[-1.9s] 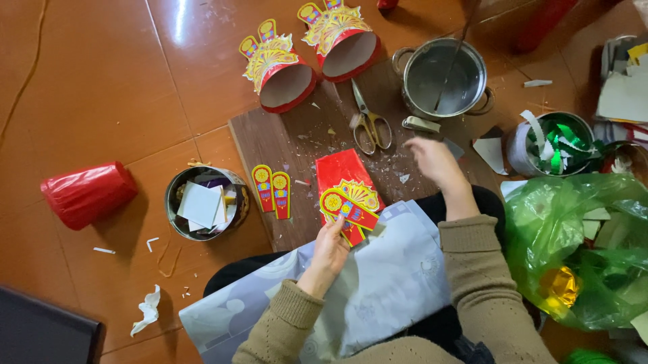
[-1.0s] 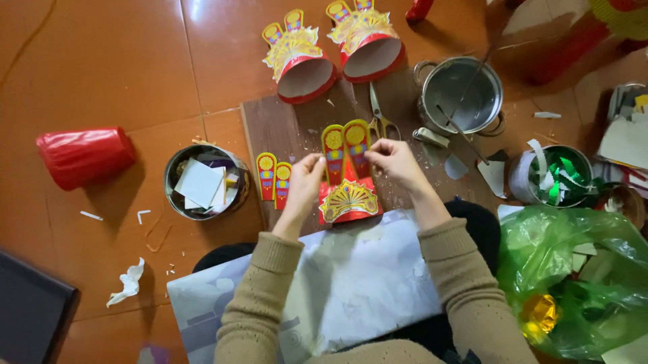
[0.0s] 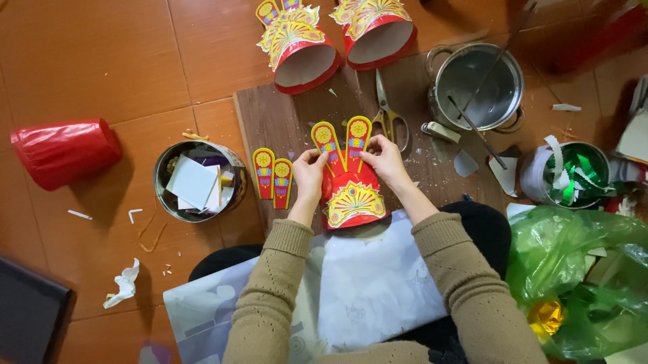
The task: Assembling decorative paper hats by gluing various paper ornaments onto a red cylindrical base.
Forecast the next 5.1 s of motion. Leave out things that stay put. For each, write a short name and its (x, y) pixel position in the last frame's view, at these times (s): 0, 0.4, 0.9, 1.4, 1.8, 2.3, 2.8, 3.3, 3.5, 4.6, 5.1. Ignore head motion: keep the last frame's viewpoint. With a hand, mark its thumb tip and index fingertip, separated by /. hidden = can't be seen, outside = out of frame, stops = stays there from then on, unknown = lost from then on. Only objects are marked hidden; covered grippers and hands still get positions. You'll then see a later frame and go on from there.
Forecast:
yellow and red paper tab: (356, 143) (356, 144) (355, 147) (354, 146) (368, 152) stops
fan-shaped gold paper ornament with white back: hidden hidden hidden hidden hidden hidden hidden (345, 178) (342, 172) (311, 160) (324, 165)
thin dark glue stick: (477, 132) (477, 132) (477, 132) (477, 132) (477, 132) (477, 132) (477, 132) (479, 117) (458, 119) (366, 191) (362, 184)
left hand: (330, 155)/(325, 152) (329, 156)/(325, 153) (331, 159)/(325, 155) (346, 170)/(318, 155) (326, 156)/(300, 146) (311, 151)/(301, 143) (360, 193)/(367, 166) (330, 172)/(325, 163) (341, 172)/(328, 173) (289, 169)/(290, 153) (305, 175)/(301, 156)
right hand: (358, 155)/(364, 147) (357, 151)/(363, 139) (358, 150)/(361, 139) (358, 147)/(365, 132) (455, 170)/(458, 160) (571, 252)/(569, 254) (406, 197)/(408, 197) (481, 121)/(486, 127) (453, 147)/(459, 130) (391, 200)/(382, 190) (390, 193)/(382, 184)

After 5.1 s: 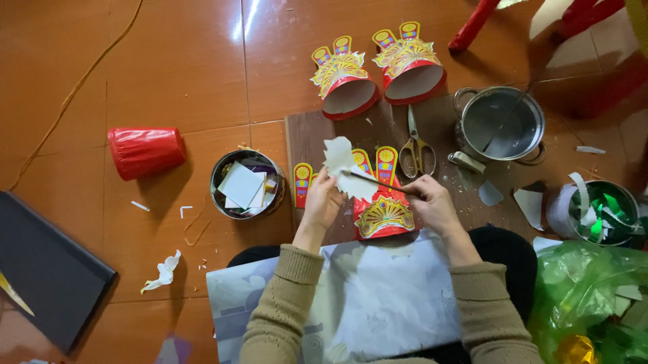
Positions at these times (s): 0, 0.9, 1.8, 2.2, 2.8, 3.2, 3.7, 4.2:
red paper hat base with gold trim: (383, 210) (383, 210) (383, 210) (383, 210) (375, 211) (373, 173) (404, 185) (389, 192)
yellow and red paper tab: (361, 162) (361, 162) (361, 162) (361, 162) (354, 165) (310, 152) (339, 163) (322, 185)
yellow and red paper tab: (386, 167) (386, 167) (386, 167) (386, 167) (379, 162) (327, 127) (358, 138) (330, 157)
fan-shaped gold paper ornament with white back: (349, 170) (355, 170) (375, 178) (373, 187) (371, 190) (345, 154) (374, 170) (364, 164)
thin dark glue stick: (383, 184) (493, 134) (507, 152) stops
left hand: (332, 176)/(330, 160) (341, 178)/(337, 163) (357, 185)/(351, 188) (358, 193)/(347, 197) (366, 193)/(348, 184) (340, 167)/(322, 167) (343, 177)/(313, 166) (364, 193)/(376, 163)
right hand: (408, 200)/(402, 190) (485, 169)/(486, 144) (393, 177)/(400, 176) (392, 188)/(398, 187) (389, 189)/(396, 179) (398, 194)/(396, 195) (393, 188)/(383, 186) (421, 203)/(409, 201)

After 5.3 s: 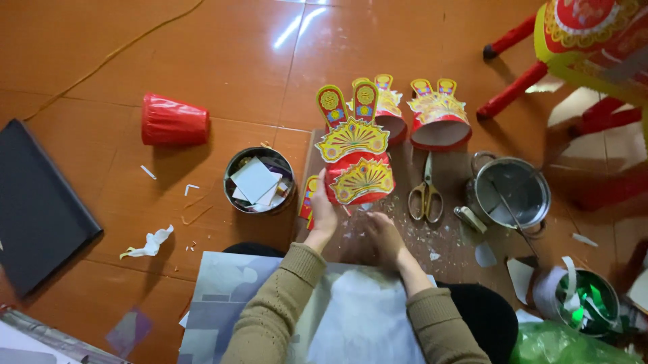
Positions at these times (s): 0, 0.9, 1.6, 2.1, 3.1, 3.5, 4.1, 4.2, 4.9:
red paper hat base with gold trim: (357, 174) (307, 123) (330, 106) stops
red paper hat base with gold trim: (175, 121) (175, 121) (175, 121) (162, 77) (396, 217) (400, 211) (390, 214) stops
yellow and red paper tab: (333, 106) (293, 83) (322, 73) stops
yellow and red paper tab: (364, 102) (316, 82) (344, 75) stops
fan-shaped gold paper ornament with white back: (352, 140) (305, 100) (331, 87) stops
thin dark glue stick: (514, 219) (514, 219) (514, 219) (514, 219) (514, 219) (514, 219) (505, 202) (506, 206) (490, 214)
left hand: (343, 195)/(329, 169) (299, 141)/(290, 132) (160, 129)/(130, 120) (160, 90)/(151, 86) (374, 199)/(374, 199) (367, 225)/(381, 196) (363, 227)/(369, 197) (365, 227)/(366, 196) (359, 233)/(361, 200)
right hand: (364, 222)/(365, 211) (360, 229)/(367, 208) (368, 229)/(375, 209) (366, 230)/(374, 209) (434, 210)/(453, 186) (421, 194)/(430, 187) (505, 222)/(501, 211) (490, 224)/(496, 213) (490, 220)/(488, 211)

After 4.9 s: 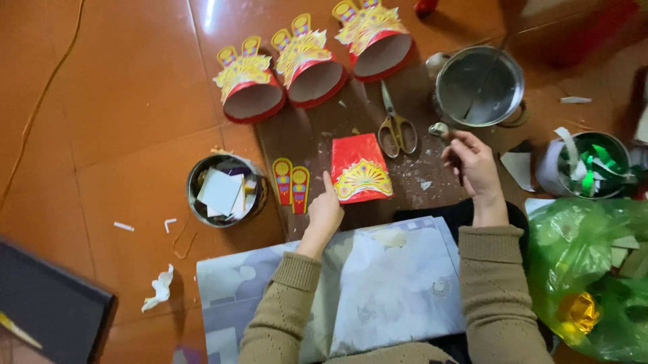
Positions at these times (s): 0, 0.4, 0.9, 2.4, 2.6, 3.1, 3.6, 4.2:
thin dark glue stick: (449, 136) (377, 166) (385, 153) (461, 153) (466, 129) (456, 128) (450, 121) (442, 111)
yellow and red paper tab: (282, 181) (282, 181) (282, 181) (282, 181) (282, 181) (271, 176) (327, 161) (356, 168)
left hand: (336, 207)/(324, 173) (337, 209)/(323, 175) (336, 209)/(323, 177) (328, 215)/(318, 184) (302, 206)/(300, 188) (282, 188)/(266, 182) (335, 180)/(316, 152) (362, 195)/(345, 157)
right hand: (454, 140)/(449, 131) (407, 167)/(401, 164) (414, 160)/(411, 158) (458, 139)/(454, 136) (476, 123)/(461, 123) (462, 132)/(453, 128) (502, 122)/(498, 107) (360, 186)/(369, 141)

